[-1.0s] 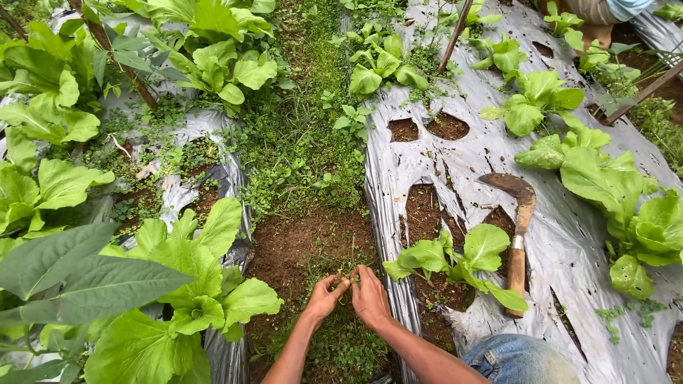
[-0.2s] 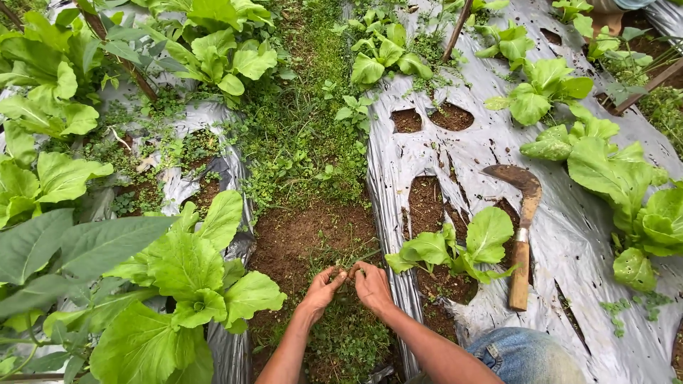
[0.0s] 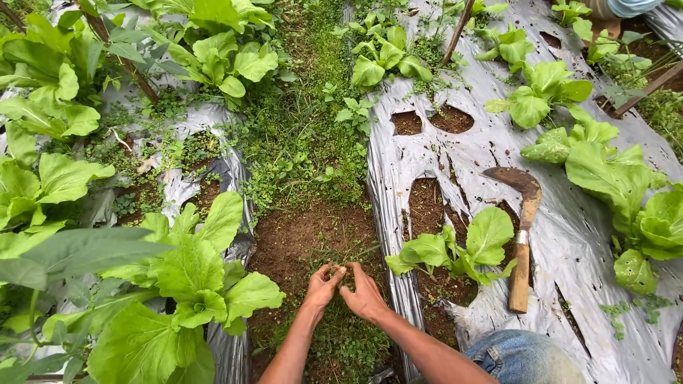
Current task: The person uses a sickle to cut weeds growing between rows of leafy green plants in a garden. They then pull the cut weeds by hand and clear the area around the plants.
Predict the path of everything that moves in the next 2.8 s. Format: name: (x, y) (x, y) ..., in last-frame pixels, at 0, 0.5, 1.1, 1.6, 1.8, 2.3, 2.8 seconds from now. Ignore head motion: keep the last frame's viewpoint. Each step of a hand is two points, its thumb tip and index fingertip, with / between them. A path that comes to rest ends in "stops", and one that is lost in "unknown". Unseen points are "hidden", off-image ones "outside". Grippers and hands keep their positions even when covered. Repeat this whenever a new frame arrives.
left hand: (345, 272)/(339, 264) (347, 276)/(349, 274) (348, 279)/(336, 269) (345, 280)/(345, 274) (346, 280)/(346, 276) (340, 303)/(311, 290) (340, 306)/(325, 287)
right hand: (343, 288)/(344, 265) (351, 281)/(348, 274) (362, 282)/(353, 271) (351, 287)/(350, 272) (350, 286)/(352, 268) (343, 317)/(347, 280) (354, 301)/(351, 284)

